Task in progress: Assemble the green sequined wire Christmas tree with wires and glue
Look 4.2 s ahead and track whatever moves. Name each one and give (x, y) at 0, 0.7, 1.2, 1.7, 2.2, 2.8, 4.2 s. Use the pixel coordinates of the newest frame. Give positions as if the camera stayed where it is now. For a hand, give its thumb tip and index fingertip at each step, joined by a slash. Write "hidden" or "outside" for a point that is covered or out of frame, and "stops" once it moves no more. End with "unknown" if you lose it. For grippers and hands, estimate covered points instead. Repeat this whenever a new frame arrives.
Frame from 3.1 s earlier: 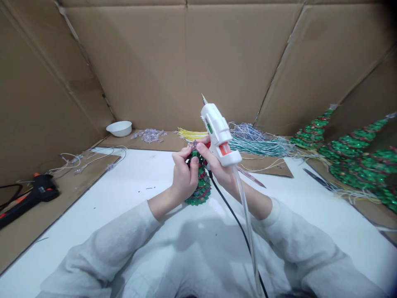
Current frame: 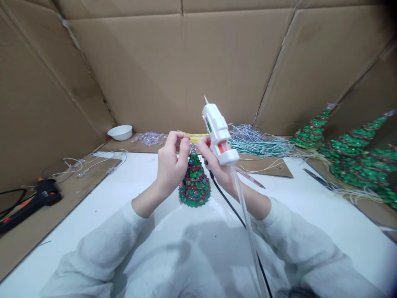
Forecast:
white hot glue gun: (218, 133) (209, 132) (207, 134) (207, 134) (220, 133) (217, 137) (319, 185)
left hand: (188, 140)/(189, 141) (186, 140)/(191, 141) (186, 141)/(193, 141) (184, 140)/(191, 139) (185, 147)/(190, 149) (179, 138)/(180, 143) (110, 109)/(116, 132)
right hand: (198, 141)/(203, 148) (195, 142)/(202, 150) (196, 141)/(201, 147) (196, 141)/(200, 147) (203, 139)/(203, 146) (203, 145)/(201, 148) (311, 190)/(309, 189)

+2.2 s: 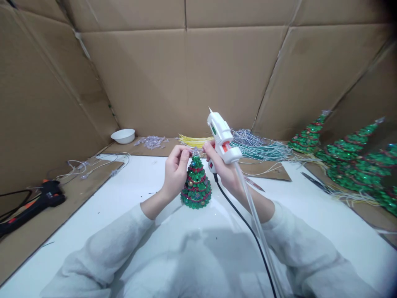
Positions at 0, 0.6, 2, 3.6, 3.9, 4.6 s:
white hot glue gun: (221, 137) (219, 141) (315, 187) (315, 200) (302, 194) (302, 194)
left hand: (188, 150)/(193, 152) (182, 142)/(184, 146) (123, 115)/(127, 135) (172, 126)/(172, 136) (197, 145)/(198, 147) (197, 151)/(201, 152)
right hand: (205, 143)/(205, 149) (205, 148)/(203, 151) (308, 193)/(306, 192) (324, 202)/(337, 202) (227, 181)/(228, 167) (182, 172)/(186, 164)

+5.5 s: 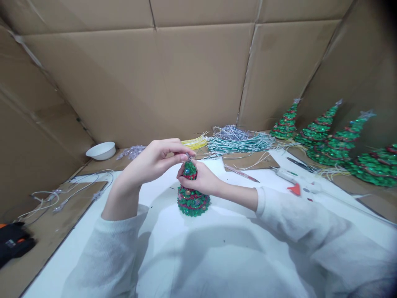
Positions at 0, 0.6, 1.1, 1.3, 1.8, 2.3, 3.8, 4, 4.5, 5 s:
green sequined Christmas tree: (192, 191) (192, 191) (192, 192) (196, 185) (212, 161) (196, 165) (193, 192) stops
left hand: (189, 157)/(197, 157) (187, 155)/(194, 154) (190, 157)/(194, 157) (186, 156)/(191, 155) (172, 181)/(186, 169) (178, 165)/(183, 160) (187, 149)/(184, 157) (186, 149)/(184, 155) (188, 148)/(187, 151) (193, 162)/(192, 163)
right hand: (182, 181)/(180, 177) (181, 178)/(180, 175) (180, 178)/(180, 174) (182, 173)/(180, 164) (189, 164)/(189, 164) (187, 168)/(185, 165) (200, 148)/(193, 153) (189, 147)/(192, 156) (191, 150)/(186, 155) (237, 110)/(231, 121)

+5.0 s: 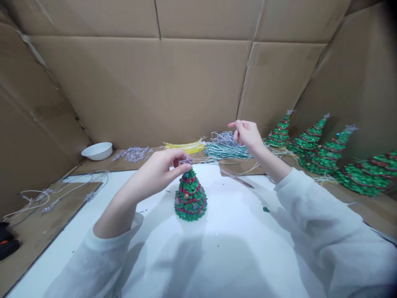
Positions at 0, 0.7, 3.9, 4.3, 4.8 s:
right hand: (234, 117)/(228, 128) (227, 126)/(229, 128) (263, 133)/(262, 138) (272, 136)/(266, 136) (279, 133)/(277, 132)

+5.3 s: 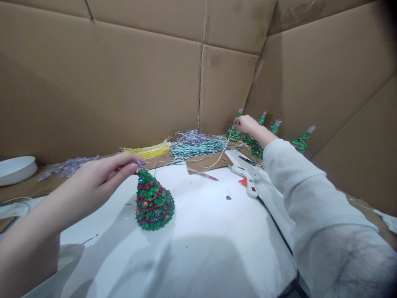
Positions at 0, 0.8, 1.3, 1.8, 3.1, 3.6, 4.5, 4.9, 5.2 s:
thin white wire: (225, 149) (227, 138) (233, 102) hidden (185, 175) (162, 129) (78, 184) (81, 199) (77, 196)
green and white wire: hidden hidden hidden hidden (199, 153) (169, 120) (81, 177) (74, 202) (46, 218)
left hand: (137, 169)/(142, 167) (138, 170)/(143, 167) (139, 170)/(143, 168) (139, 169)/(143, 168) (138, 169)/(144, 166) (113, 147)/(122, 140) (40, 204)/(63, 208) (45, 226)/(54, 227) (40, 225)/(47, 226)
right hand: (235, 127)/(233, 127) (242, 106)/(242, 104) (252, 79)/(246, 85) unknown

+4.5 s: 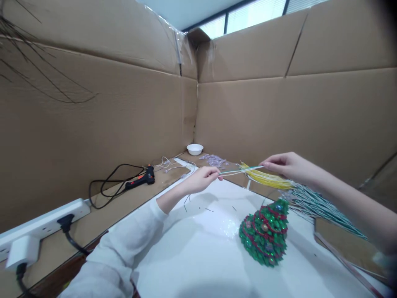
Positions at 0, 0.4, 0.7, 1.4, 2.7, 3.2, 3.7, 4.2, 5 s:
thin white wire: (233, 173) (222, 181) (219, 177) (218, 175) (241, 178) (228, 171) (223, 179) (212, 183) (233, 187)
green and white wire: (236, 171) (219, 180) (206, 179) (192, 175) (172, 161) (189, 161) (172, 156) (171, 144) (229, 174)
left hand: (220, 173)/(222, 181) (207, 183)/(207, 186) (204, 180)/(203, 182) (195, 172)/(194, 173) (162, 155)/(165, 158) (185, 163)/(187, 165) (175, 161)/(176, 163) (173, 157)/(173, 158) (211, 182)/(210, 182)
right hand: (261, 165)/(261, 171) (246, 177)/(244, 175) (241, 179)/(244, 179) (244, 180)/(246, 181) (260, 182)/(266, 182) (251, 169)/(255, 171) (256, 171)/(261, 173) (240, 176)/(244, 179) (258, 169)/(253, 163)

